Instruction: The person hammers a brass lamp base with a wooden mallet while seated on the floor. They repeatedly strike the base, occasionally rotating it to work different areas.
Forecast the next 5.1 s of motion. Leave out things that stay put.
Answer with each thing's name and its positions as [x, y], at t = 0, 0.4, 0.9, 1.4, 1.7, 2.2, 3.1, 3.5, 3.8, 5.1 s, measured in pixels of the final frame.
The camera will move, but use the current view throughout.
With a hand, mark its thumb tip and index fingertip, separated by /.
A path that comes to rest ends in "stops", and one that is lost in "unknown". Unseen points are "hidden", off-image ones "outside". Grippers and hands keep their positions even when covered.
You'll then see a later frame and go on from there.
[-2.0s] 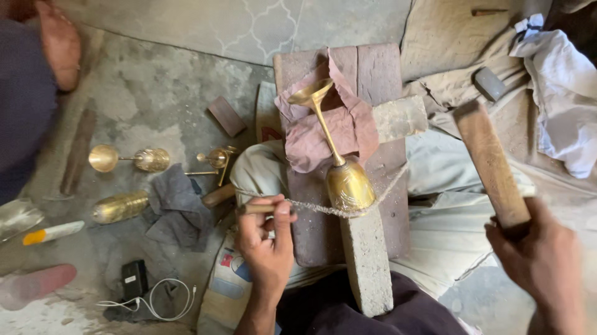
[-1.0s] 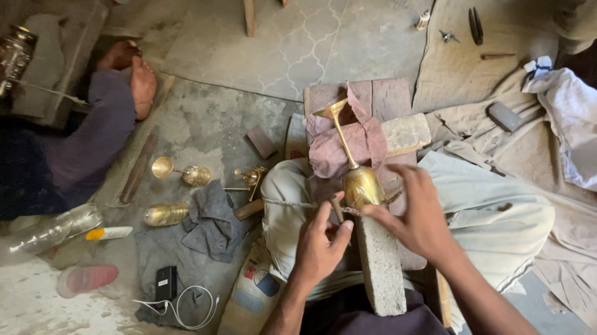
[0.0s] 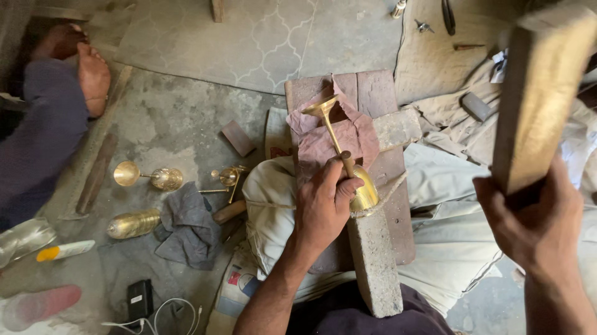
wooden mallet stick: [536, 116] [434, 141] [434, 153] [429, 169] [429, 179] [484, 178] [479, 161] [532, 157] [487, 203] [402, 175]
small metal chisel: [350, 167] [354, 174] [348, 180] [340, 182] [336, 183] [329, 185] [374, 179] [382, 182] [387, 186] hidden
left hand: [362, 179]/[349, 162] [365, 184]/[355, 170] [361, 192]/[351, 180] [357, 202]/[348, 195] [355, 207]/[342, 200] [348, 190]/[337, 178] [380, 194]/[372, 175] [382, 199]/[381, 178] [375, 205]/[396, 178] [354, 199]/[349, 196]
right hand: [478, 183]/[508, 165] [478, 160]/[468, 124] [480, 160]/[467, 135] [452, 157]/[449, 151] [449, 160]/[453, 146] [508, 191]/[514, 150] [521, 171]/[512, 147] [509, 187]/[514, 165] [497, 208]/[505, 194] [446, 167]/[420, 127]

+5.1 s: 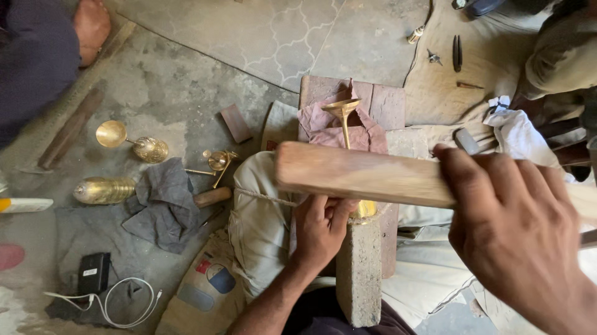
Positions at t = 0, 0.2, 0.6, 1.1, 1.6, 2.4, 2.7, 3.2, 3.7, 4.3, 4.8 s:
wooden mallet stick: [420, 181] [397, 210] [430, 189] [474, 146] [468, 204] [418, 231] [412, 263] [467, 204] [462, 205] [468, 199] [463, 229]
small metal chisel: hidden hidden hidden [365, 182] [331, 193] [329, 218] [332, 223] [336, 202] hidden hidden [411, 208]
left hand: [353, 202]/[347, 199] [345, 210]/[339, 208] [353, 201]/[349, 196] [374, 197]/[365, 185] [353, 201]/[344, 189] [350, 215]/[343, 208] [353, 217]/[343, 208] [349, 205]/[340, 187] [364, 214]/[355, 195] [387, 207]/[388, 182] [396, 206]/[416, 202]
right hand: [459, 179]/[441, 137] [449, 209]/[421, 161] [493, 210]/[462, 156] [501, 193]/[507, 147] [509, 220]/[495, 185] [449, 219]/[431, 184] [451, 235]/[439, 197] [527, 221]/[526, 175] [512, 211]/[508, 165] [528, 218]/[513, 188] [472, 251]/[481, 239]

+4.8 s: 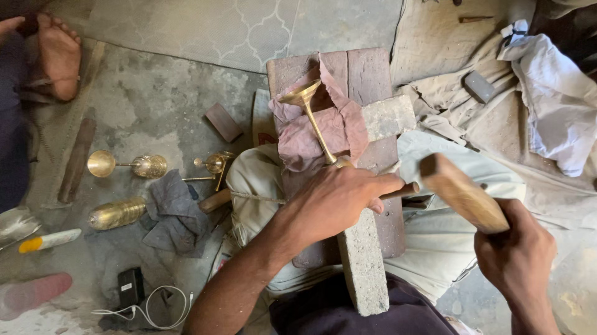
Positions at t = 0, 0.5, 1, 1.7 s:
wooden mallet stick: [471, 200] [517, 194] [463, 188] [444, 133]
small metal chisel: [396, 193] [395, 181] [388, 183] [318, 183]
left hand: [380, 193]/[402, 185] [385, 197]/[394, 174] [374, 195]/[386, 179] [338, 190]/[325, 184]
right hand: [483, 224]/[492, 210] [476, 226]/[498, 213] [479, 205]/[484, 187] [445, 179]/[474, 135]

